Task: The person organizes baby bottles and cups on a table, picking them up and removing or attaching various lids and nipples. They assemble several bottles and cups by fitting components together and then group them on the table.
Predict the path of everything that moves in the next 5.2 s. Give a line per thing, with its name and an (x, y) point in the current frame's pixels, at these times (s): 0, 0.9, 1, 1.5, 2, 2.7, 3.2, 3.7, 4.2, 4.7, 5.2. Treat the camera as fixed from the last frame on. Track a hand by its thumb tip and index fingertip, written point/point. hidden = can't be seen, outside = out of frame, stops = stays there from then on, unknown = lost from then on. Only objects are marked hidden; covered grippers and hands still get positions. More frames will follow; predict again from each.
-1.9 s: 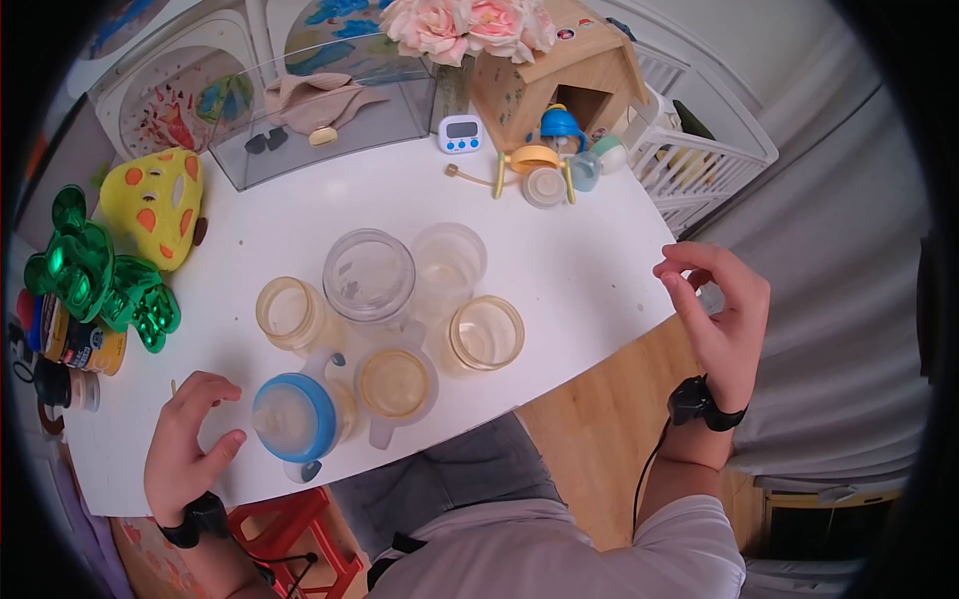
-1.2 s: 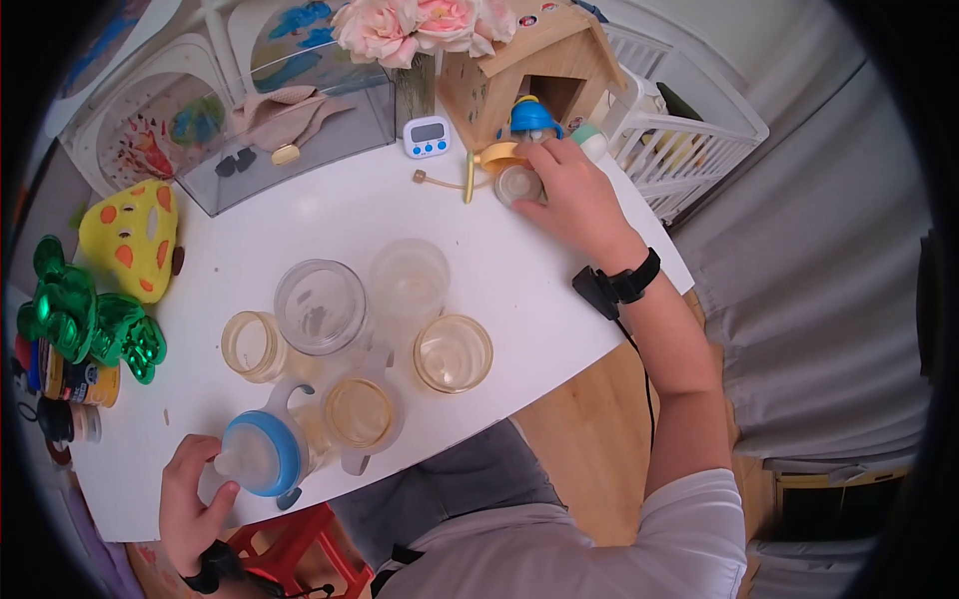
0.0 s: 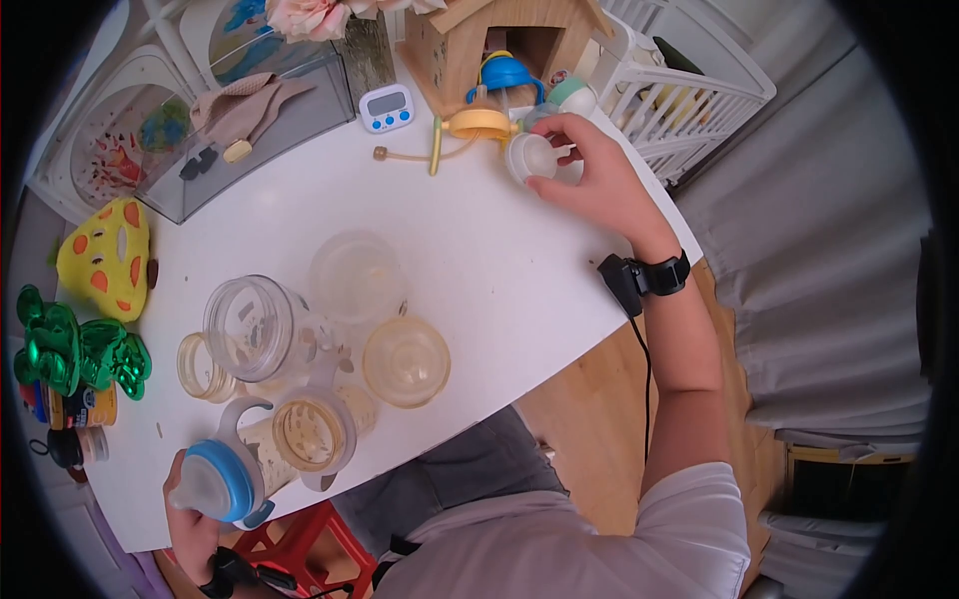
clear nipple with white collar: (530, 159) (454, 163) stops
pale blue bottle collar with clear cap: (538, 120) (547, 129) (554, 126) (479, 206) (426, 223) (403, 218) (411, 220) (414, 222) (401, 225) (413, 218) (415, 185)
left hand: (219, 493)/(205, 473) (220, 489)/(206, 464) (219, 488)/(206, 467) (222, 485)/(209, 469) (219, 482)/(208, 466) (213, 455)/(203, 440) (211, 483)/(198, 469) (218, 477)/(206, 464) (222, 460)/(209, 448) (223, 456)/(210, 444) (222, 468)/(209, 457)
right hand: (533, 181)/(540, 137) (552, 145)/(540, 109) (556, 140)/(547, 103) (494, 235)/(462, 167) (439, 243)/(408, 193) (428, 237)/(395, 196) (427, 235)/(404, 197) (429, 238)/(414, 201) (418, 237)/(404, 204) (425, 229)/(410, 193) (432, 199)/(425, 153)

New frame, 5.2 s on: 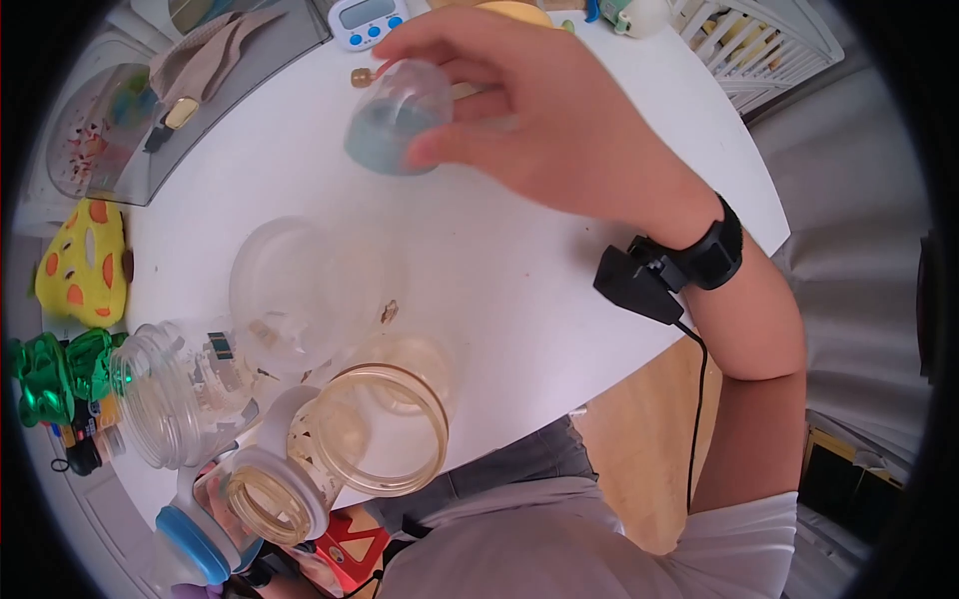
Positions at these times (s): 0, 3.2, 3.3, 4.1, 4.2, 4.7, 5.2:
pale blue bottle collar with clear cap: (399, 120) (517, 209) (516, 209) (495, 217) (485, 215) (530, 198) (503, 221)
right hand: (424, 141)/(406, 68) (540, 239)/(499, 183) (539, 239)/(499, 183) (529, 244)/(467, 208) (524, 242)/(452, 212) (550, 225)/(508, 176) (525, 245)/(483, 199)

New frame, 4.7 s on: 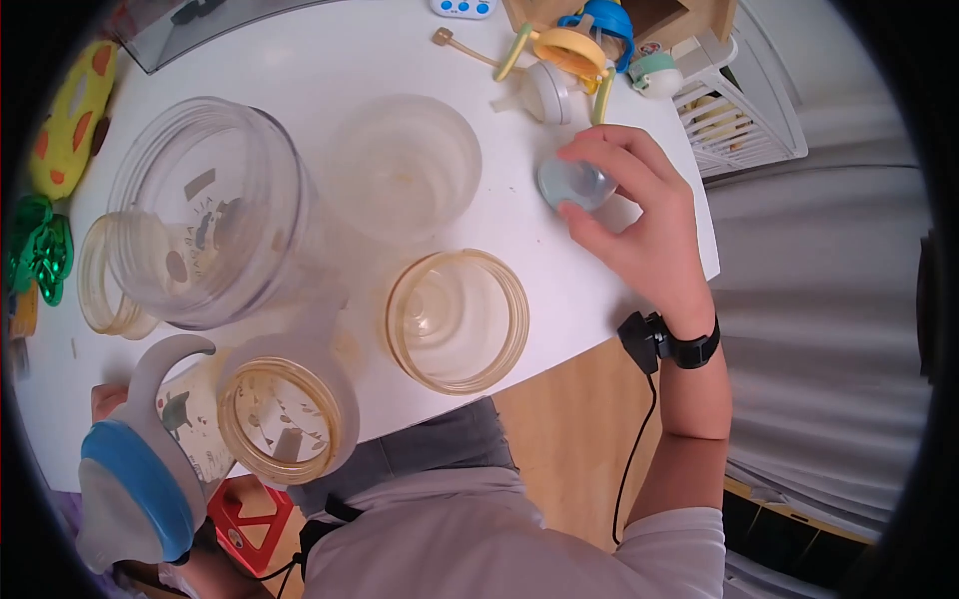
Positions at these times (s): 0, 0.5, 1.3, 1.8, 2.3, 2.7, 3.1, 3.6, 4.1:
pale blue bottle collar with clear cap: (575, 180) (552, 190) (547, 193) (546, 197) (546, 197) (561, 197) (527, 152) (492, 149) (481, 155)
right hand: (579, 205)/(569, 158) (558, 214)/(548, 167) (550, 220)/(541, 162) (543, 220)/(540, 170) (541, 220)/(535, 171) (554, 220)/(558, 159) (539, 181)/(517, 112) (502, 176)/(467, 106) (487, 184)/(450, 128)

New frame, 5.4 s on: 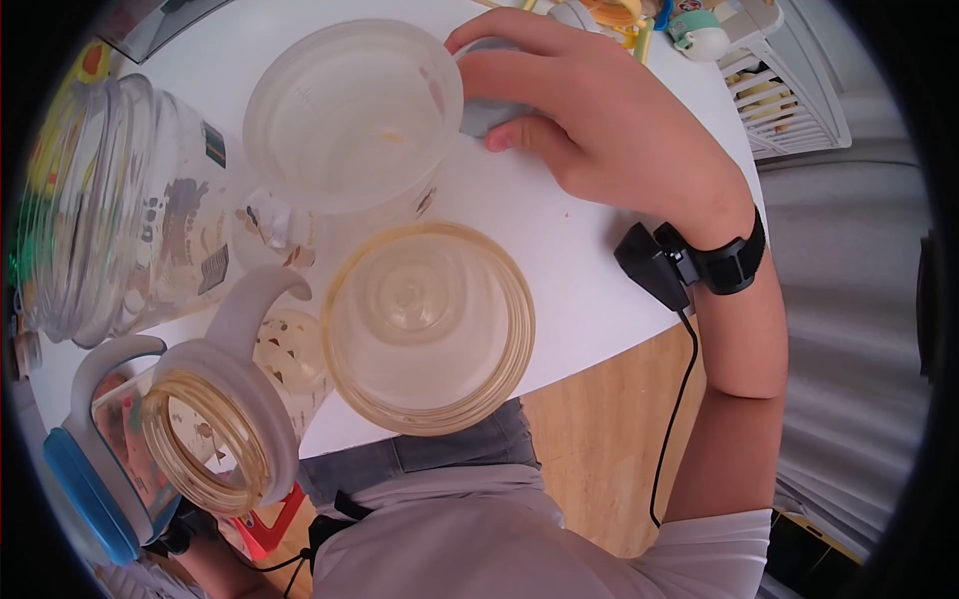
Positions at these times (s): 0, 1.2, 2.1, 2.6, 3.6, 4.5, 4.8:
pale blue bottle collar with clear cap: (491, 102) (502, 85) (505, 76) (497, 81) (498, 39) (522, 27) (514, 36)
left hand: (186, 439)/(171, 425) (163, 445)/(148, 431) (157, 437)/(142, 420) stops
right hand: (501, 146)/(453, 107) (515, 105)/(469, 82) (522, 109)/(472, 66) (512, 109)/(463, 72) (507, 64)/(449, 12) (544, 51)/outside (530, 65)/outside

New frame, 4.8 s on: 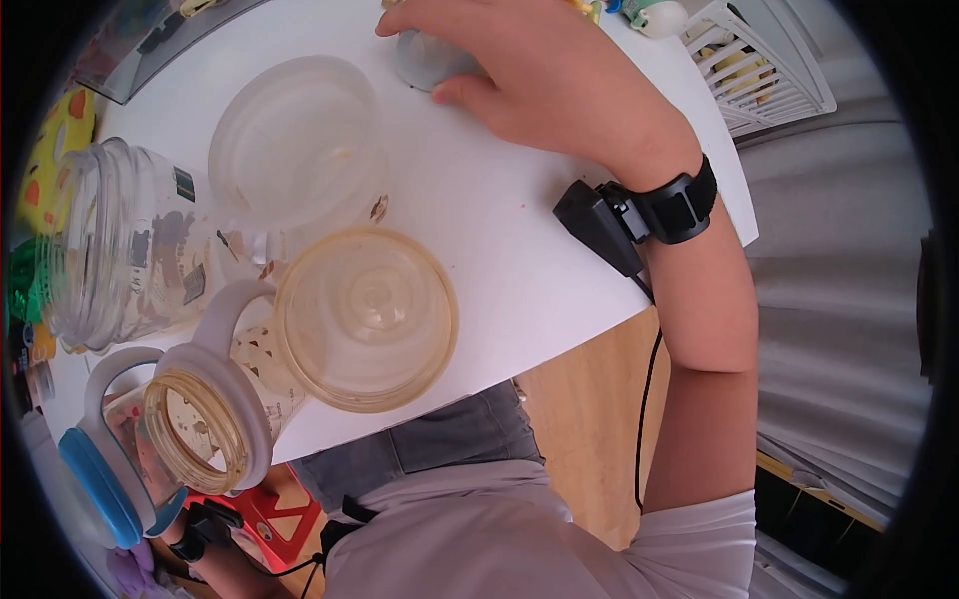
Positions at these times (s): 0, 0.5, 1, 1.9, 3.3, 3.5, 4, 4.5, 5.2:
pale blue bottle collar with clear cap: (433, 57) (430, 60) (418, 66) (428, 15) (626, 4) (595, 11) (629, 48) (688, 79) (768, 126)
left hand: (170, 462)/(152, 446) (169, 459)/(150, 443) (168, 464)/(149, 447) (164, 447)/(143, 430) (169, 446)/(145, 428) (166, 439)/(143, 420) (165, 440)/(143, 421) (167, 442)/(145, 423) (162, 410)/(139, 386)
right hand: (454, 82)/(400, 25) (454, 82)/(405, 29) (448, 76)/(398, 39) (458, 30)/outside (620, 35)/outside (607, 46)/outside (637, 90)/(623, 29) (692, 110)/(671, 60) (756, 153)/(761, 110)

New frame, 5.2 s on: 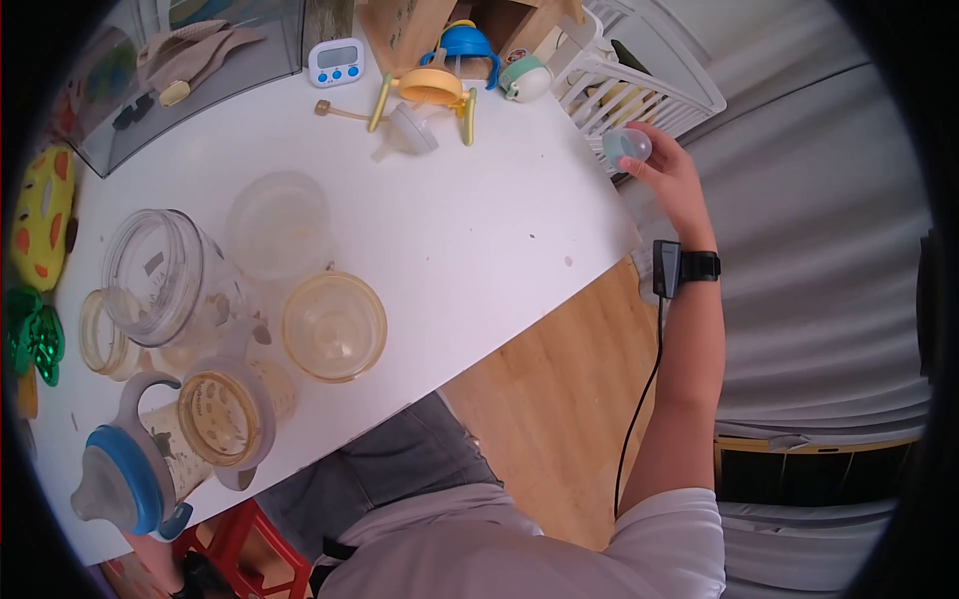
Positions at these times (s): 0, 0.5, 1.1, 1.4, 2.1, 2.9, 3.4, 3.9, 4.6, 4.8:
pale blue bottle collar with clear cap: (626, 147) (458, 198) (290, 130) (288, 136) (284, 135) (272, 147) (269, 119) (184, 61) (168, 114) (165, 117)
small amber baby bottle: (117, 334) (117, 334) (117, 334) (117, 334) (119, 342) (103, 286) (121, 195) (136, 186) (134, 202) (134, 205)
left hand: (147, 467)/(122, 446) (150, 484)/(122, 459) (118, 466)/(105, 446) (121, 414)/(98, 344) (157, 398)/(140, 305) (141, 348)/(112, 258) (125, 245)/(138, 183) (115, 237)/(132, 194) (113, 234)/(144, 211) (103, 228)/(148, 218)
right hand: (621, 172)/(622, 135) (483, 233)/(462, 169) (327, 159)/(293, 74) (315, 164)/(288, 98) (361, 56)/(342, 19) (302, 163)/(280, 101) (299, 140)/(302, 59) (232, 70)/outside (220, 120)/(185, 54) (218, 122)/(182, 55)

